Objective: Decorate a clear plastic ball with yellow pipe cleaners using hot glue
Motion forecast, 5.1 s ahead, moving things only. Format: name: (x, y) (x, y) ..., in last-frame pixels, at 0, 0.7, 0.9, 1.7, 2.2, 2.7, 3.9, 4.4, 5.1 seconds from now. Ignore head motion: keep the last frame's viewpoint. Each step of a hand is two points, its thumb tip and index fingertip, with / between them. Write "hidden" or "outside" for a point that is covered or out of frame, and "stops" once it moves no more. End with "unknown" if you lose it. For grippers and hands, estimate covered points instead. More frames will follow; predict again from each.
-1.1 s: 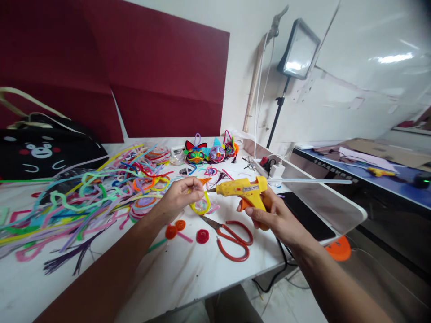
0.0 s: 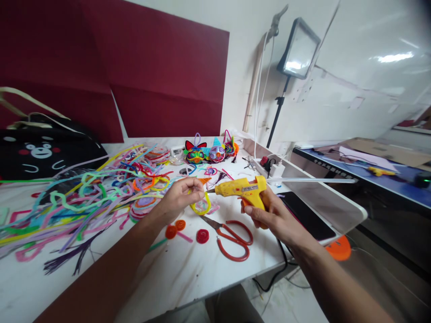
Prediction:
yellow hot glue gun: (246, 189) (246, 189) (247, 189) (246, 190) (245, 190) (245, 190) (249, 190) (240, 194) (219, 205)
clear plastic ball with yellow pipe cleaners: (201, 202) (201, 202) (201, 202) (200, 202) (200, 203) (200, 203) (199, 201) (195, 196) (198, 198)
left hand: (205, 194)/(200, 194) (205, 194)/(201, 194) (205, 194)/(201, 193) (205, 194)/(200, 193) (204, 194)/(201, 194) (204, 194)/(201, 195) (204, 194)/(199, 194) (197, 188)/(194, 188) (201, 191)/(198, 191)
right hand: (243, 208)/(246, 198) (244, 207)/(245, 195) (244, 208)/(245, 194) (243, 207)/(244, 193) (244, 208)/(244, 196) (245, 207)/(244, 194) (247, 209)/(250, 198) (237, 205)/(241, 200) (206, 193)/(205, 191)

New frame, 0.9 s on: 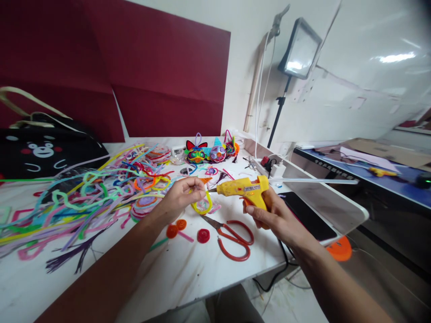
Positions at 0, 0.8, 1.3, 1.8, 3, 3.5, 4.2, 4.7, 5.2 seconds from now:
yellow hot glue gun: (248, 189) (247, 190) (246, 190) (246, 190) (250, 190) (241, 194) (221, 205) stops
clear plastic ball with yellow pipe cleaners: (202, 202) (201, 202) (201, 202) (201, 202) (200, 201) (196, 195) (199, 198) stops
left hand: (206, 194)/(202, 193) (206, 194)/(201, 193) (205, 193)/(202, 194) (205, 194)/(202, 194) (205, 194)/(200, 194) (198, 188)/(195, 188) (202, 191)/(199, 191) stops
right hand: (245, 207)/(246, 194) (244, 207)/(245, 193) (245, 207)/(245, 196) (246, 207)/(245, 194) (248, 209)/(251, 198) (238, 205)/(241, 200) (207, 193)/(206, 191) stops

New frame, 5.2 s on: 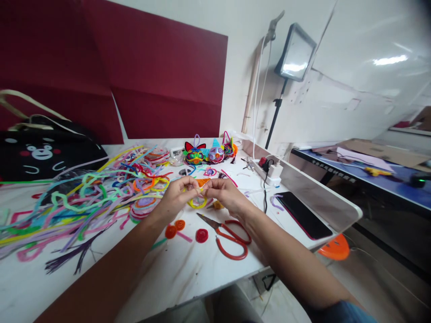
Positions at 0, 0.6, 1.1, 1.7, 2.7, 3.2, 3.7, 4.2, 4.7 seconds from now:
clear plastic ball with yellow pipe cleaners: (197, 198) (198, 200) (198, 200) (199, 200) (200, 198) (209, 186) (211, 182) stops
left hand: (199, 191)/(196, 191) (200, 193)/(198, 192) (201, 192)/(199, 191) (202, 193)/(200, 193) (201, 187)/(201, 188) (199, 181)/(199, 177) (212, 197)/(201, 175) (213, 195)/(200, 176) (215, 194)/(199, 177)
right hand: (203, 194)/(203, 194) (206, 196)/(204, 194) (205, 197)/(205, 195) (206, 195)/(205, 196) (209, 192)/(208, 192) (220, 181)/(222, 180) (222, 177)/(225, 175) stops

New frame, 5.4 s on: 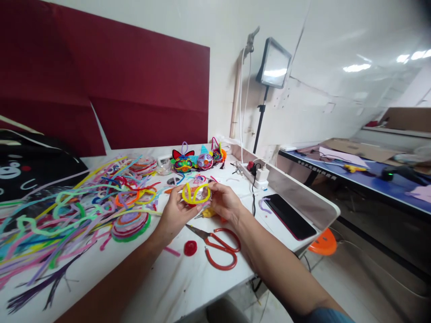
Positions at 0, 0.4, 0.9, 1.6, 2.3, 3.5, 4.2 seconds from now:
left hand: (202, 204)/(186, 189) (203, 204)/(186, 188) (203, 205)/(187, 190) (201, 204)/(188, 190) (195, 197)/(188, 190) stops

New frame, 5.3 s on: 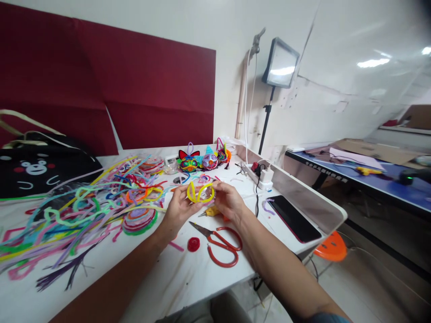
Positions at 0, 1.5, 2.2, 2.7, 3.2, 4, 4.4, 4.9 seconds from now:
clear plastic ball with yellow pipe cleaners: (201, 192) (201, 192) (202, 192) (202, 192) (201, 193) (193, 196) stops
left hand: (203, 202)/(192, 189) (205, 205)/(192, 191) (203, 202)/(193, 189) (200, 199)/(193, 187) (198, 197)/(194, 188) (196, 195)/(190, 187) (197, 197)/(190, 186) (198, 199)/(190, 185)
right hand: (213, 188)/(216, 186) (213, 188)/(215, 187) (213, 188)/(215, 188) (213, 188)/(215, 187) (212, 190)/(212, 189) (200, 198)/(202, 199) (199, 200)/(200, 202) (199, 202)/(201, 202)

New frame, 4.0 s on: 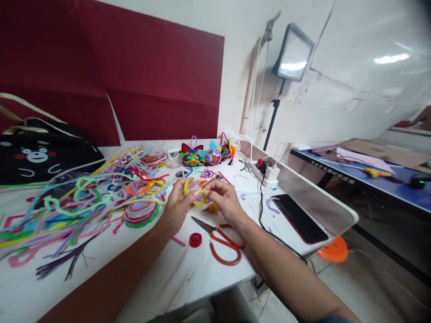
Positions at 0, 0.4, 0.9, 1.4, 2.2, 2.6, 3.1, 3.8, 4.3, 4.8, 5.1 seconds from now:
clear plastic ball with yellow pipe cleaners: (196, 191) (195, 191) (194, 192) (195, 192) (197, 191) (199, 187) (202, 185) (202, 185) (200, 184) stops
left hand: (199, 190)/(194, 181) (200, 192)/(194, 181) (201, 194)/(193, 180) (202, 194)/(193, 179) (194, 187)/(192, 176) (197, 188)/(191, 174) (190, 182)/(193, 175) (197, 187)/(197, 178) (197, 189)/(197, 177) (196, 187)/(198, 176) (195, 186)/(196, 177)
right hand: (204, 193)/(205, 194) (202, 195)/(204, 198) (202, 197)/(204, 197) (201, 198)/(202, 197) (204, 193)/(205, 194) (208, 188)/(208, 188) (211, 187)/(211, 186) (213, 185)/(212, 185) (211, 186)/(210, 184) (211, 185)/(210, 183) (211, 186)/(209, 180)

